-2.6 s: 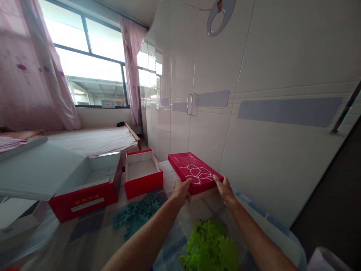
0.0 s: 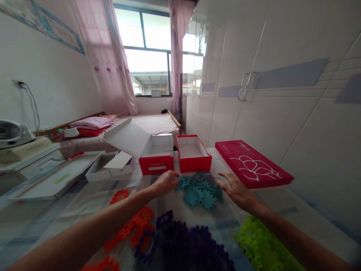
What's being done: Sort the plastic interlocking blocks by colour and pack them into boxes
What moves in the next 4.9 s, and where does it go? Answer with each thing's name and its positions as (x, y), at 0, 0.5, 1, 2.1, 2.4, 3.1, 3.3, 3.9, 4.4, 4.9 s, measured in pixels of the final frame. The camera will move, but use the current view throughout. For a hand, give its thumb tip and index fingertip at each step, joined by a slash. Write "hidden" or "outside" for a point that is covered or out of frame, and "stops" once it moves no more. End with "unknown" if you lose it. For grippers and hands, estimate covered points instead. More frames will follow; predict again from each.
large bunch of teal blocks: (199, 190) (188, 191) (180, 189) (191, 177) (191, 174) (184, 149) (181, 153) stops
small bunch of teal blocks: hidden hidden hidden (197, 187) (197, 187) (197, 187) (197, 187) (197, 184) (196, 181) (185, 153)
left hand: (180, 184)/(183, 177) (179, 187)/(183, 185) (175, 190)/(179, 184) (144, 202)/(151, 192) stops
right hand: (219, 181)/(217, 175) (195, 178)/(194, 176) (184, 184)/(189, 172) (194, 177)/(200, 169) (199, 165)/(203, 161) (189, 140)/(191, 139) (194, 147)/(194, 147) (204, 190)/(201, 184) (194, 192)/(197, 182) (186, 155)/(188, 150)

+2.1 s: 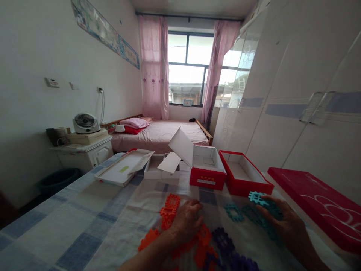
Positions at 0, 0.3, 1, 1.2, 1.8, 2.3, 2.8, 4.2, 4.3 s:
large bunch of teal blocks: (267, 208) (272, 205) (244, 169) (245, 174) stops
small bunch of teal blocks: (257, 219) (257, 219) (257, 219) (257, 219) (257, 215) (255, 211) (245, 174) hidden hidden
red shoebox base: (244, 174) (244, 174) (244, 174) (244, 174) (244, 174) (244, 174) (244, 174) (259, 186) (260, 188)
right hand: (260, 207)/(263, 198) (269, 194)/(269, 189) (243, 159)/(245, 159) (253, 170)/(251, 169) (269, 226)/(261, 216) (253, 223)/(255, 212) (247, 177)/(248, 172) (276, 206)/(273, 201) (281, 211)/(276, 206)

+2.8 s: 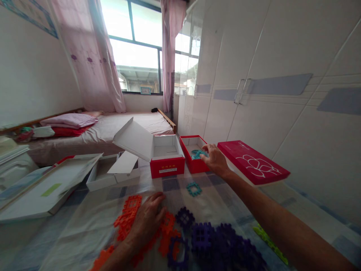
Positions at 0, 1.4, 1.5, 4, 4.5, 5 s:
red shoebox base: (195, 153) (211, 160) (212, 161) (226, 171) stops
white lid with red and blue pattern: (48, 187) (48, 187) (48, 187) (170, 137) (221, 147) (219, 152)
left hand: (163, 205)/(166, 196) (162, 205)/(166, 196) (163, 203)/(167, 194) (95, 219)/(130, 179) (223, 165)/(220, 162) (215, 164)/(215, 167)
right hand: (200, 155)/(201, 151) (222, 172)/(220, 169) (225, 174)/(222, 171) (214, 213)/(194, 199) (248, 160)/(247, 160) unknown

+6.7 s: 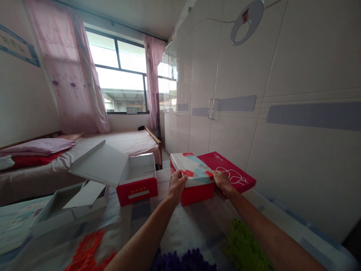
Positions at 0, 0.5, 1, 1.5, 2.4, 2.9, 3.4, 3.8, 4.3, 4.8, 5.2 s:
large bunch of lime green blocks: (245, 245) (245, 245) (245, 245) (237, 246) (204, 198) (146, 161) (147, 175) (147, 187) stops
small bunch of lime green blocks: hidden hidden hidden hidden (234, 237) (234, 237) (234, 237) (234, 237) (230, 227) hidden hidden
red box with hinged lid: (138, 180) (138, 180) (138, 180) (138, 180) (138, 180) (140, 184) (154, 194) stops
left hand: (188, 177)/(189, 175) (185, 187)/(187, 183) (182, 192)/(183, 189) (105, 255)/(114, 241) (116, 209)/(124, 196) (135, 192)/(138, 186) (144, 205)/(148, 199) (145, 205)/(151, 194) (128, 216)/(139, 205) (127, 222)/(138, 213) (91, 239)/(105, 227)
right hand: (212, 171)/(210, 178) (207, 177)/(209, 183) (216, 179)/(215, 174) (238, 247)/(237, 219) (208, 194)/(212, 188) (151, 155)/(157, 154) unknown

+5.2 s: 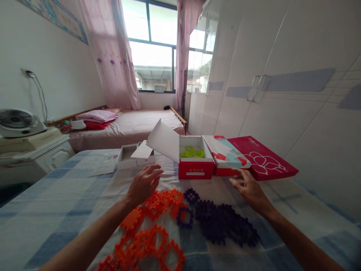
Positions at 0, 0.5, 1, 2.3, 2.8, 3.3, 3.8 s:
left hand: (159, 175)/(165, 171) (168, 148)/(166, 139) (192, 155)/(199, 138) (188, 155)/(183, 144) (188, 157)/(183, 148) (189, 156)/(186, 151) (188, 157)/(185, 152)
right hand: (232, 177)/(232, 169) (233, 183)/(232, 176) (228, 170)/(230, 163) (204, 140)/(203, 131) (209, 154)/(209, 150) stops

